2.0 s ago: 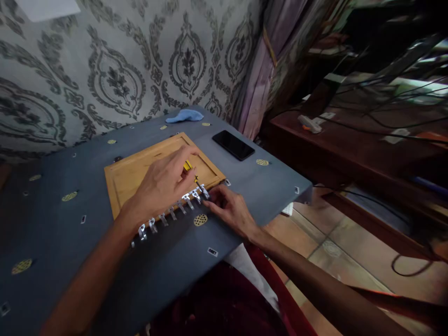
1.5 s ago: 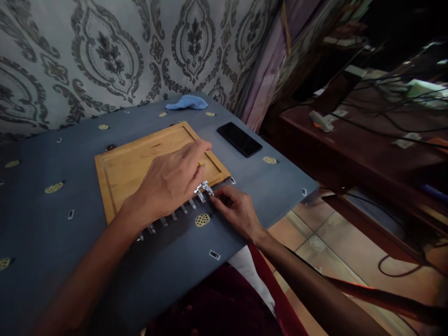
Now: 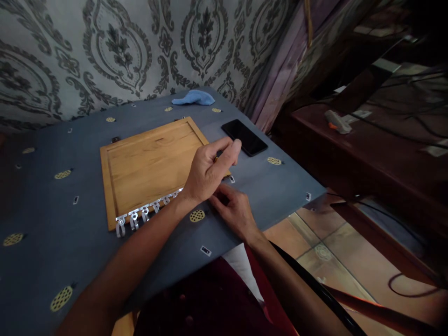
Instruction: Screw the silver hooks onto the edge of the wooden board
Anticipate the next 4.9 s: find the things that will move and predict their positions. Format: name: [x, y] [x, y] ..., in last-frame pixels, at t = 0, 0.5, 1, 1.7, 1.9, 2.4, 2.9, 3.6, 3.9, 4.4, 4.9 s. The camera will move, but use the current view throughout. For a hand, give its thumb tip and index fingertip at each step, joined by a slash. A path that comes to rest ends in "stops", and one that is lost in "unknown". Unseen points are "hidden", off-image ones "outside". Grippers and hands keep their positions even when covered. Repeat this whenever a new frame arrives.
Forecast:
yellow-handled screwdriver: hidden [199, 162] [200, 167] [206, 167] [208, 170] [203, 166] [202, 164] [202, 166] [202, 165] [202, 169] [202, 169]
left hand: [245, 138]/[229, 166] [202, 108]/[205, 138] [210, 117]/[206, 145] [217, 137]/[224, 141] [223, 144]/[228, 144] [212, 134]/[206, 145] [204, 147]/[208, 143] [207, 148]/[206, 150] [209, 152]/[203, 153] [207, 152]/[204, 156] [205, 154]/[207, 161]

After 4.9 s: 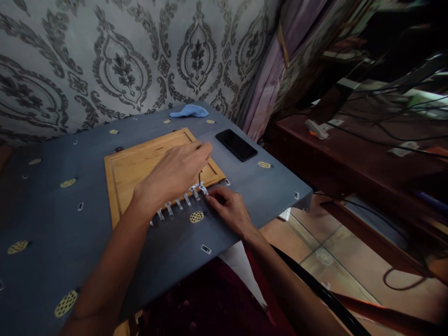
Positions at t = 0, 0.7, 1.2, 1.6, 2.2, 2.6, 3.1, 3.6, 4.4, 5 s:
left hand: [203, 159]/[204, 164] [206, 161]/[203, 164] [206, 161]/[202, 164] [213, 162]/[206, 161] [203, 157]/[202, 162] [202, 158]/[197, 164] [204, 161]/[200, 165] [210, 158]/[207, 158] [201, 159]/[207, 155] [203, 158]/[206, 154]

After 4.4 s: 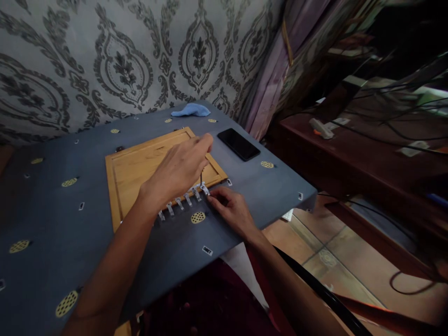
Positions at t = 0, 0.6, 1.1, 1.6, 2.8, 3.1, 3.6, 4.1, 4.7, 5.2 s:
left hand: [203, 159]/[209, 154] [204, 158]/[208, 154] [209, 158]/[206, 155] [201, 155]/[210, 152] [205, 161]/[214, 160] [217, 151]/[227, 149] [227, 134]/[230, 149] [219, 128]/[224, 141] [213, 130]/[218, 141] [217, 143]/[224, 141]

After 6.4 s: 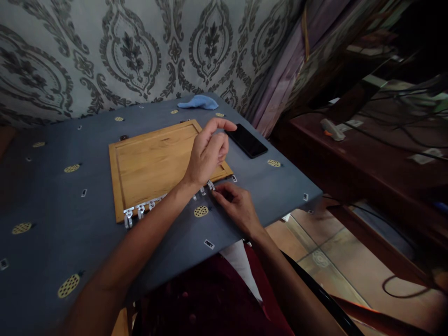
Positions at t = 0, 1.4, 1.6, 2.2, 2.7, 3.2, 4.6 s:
left hand: [225, 135]/[234, 131] [233, 126]/[234, 136] [241, 130]/[242, 141] [220, 113]/[226, 125] [217, 120]/[222, 130] [224, 126]/[227, 130] [241, 129]/[241, 136]

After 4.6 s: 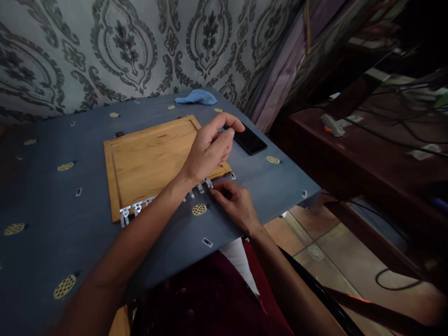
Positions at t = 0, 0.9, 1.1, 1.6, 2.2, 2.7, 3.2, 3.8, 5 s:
left hand: [241, 125]/[241, 132] [270, 152]/[254, 167] [249, 121]/[247, 138] [219, 111]/[218, 123] [222, 126]/[227, 128] [228, 137]/[235, 127] [216, 139]/[217, 130] [211, 142]/[218, 136] [209, 146]/[216, 149]

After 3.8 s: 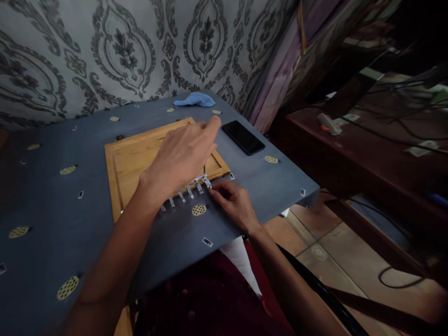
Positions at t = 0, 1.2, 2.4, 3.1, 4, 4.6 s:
left hand: [208, 143]/[215, 137] [206, 147]/[214, 150] unknown

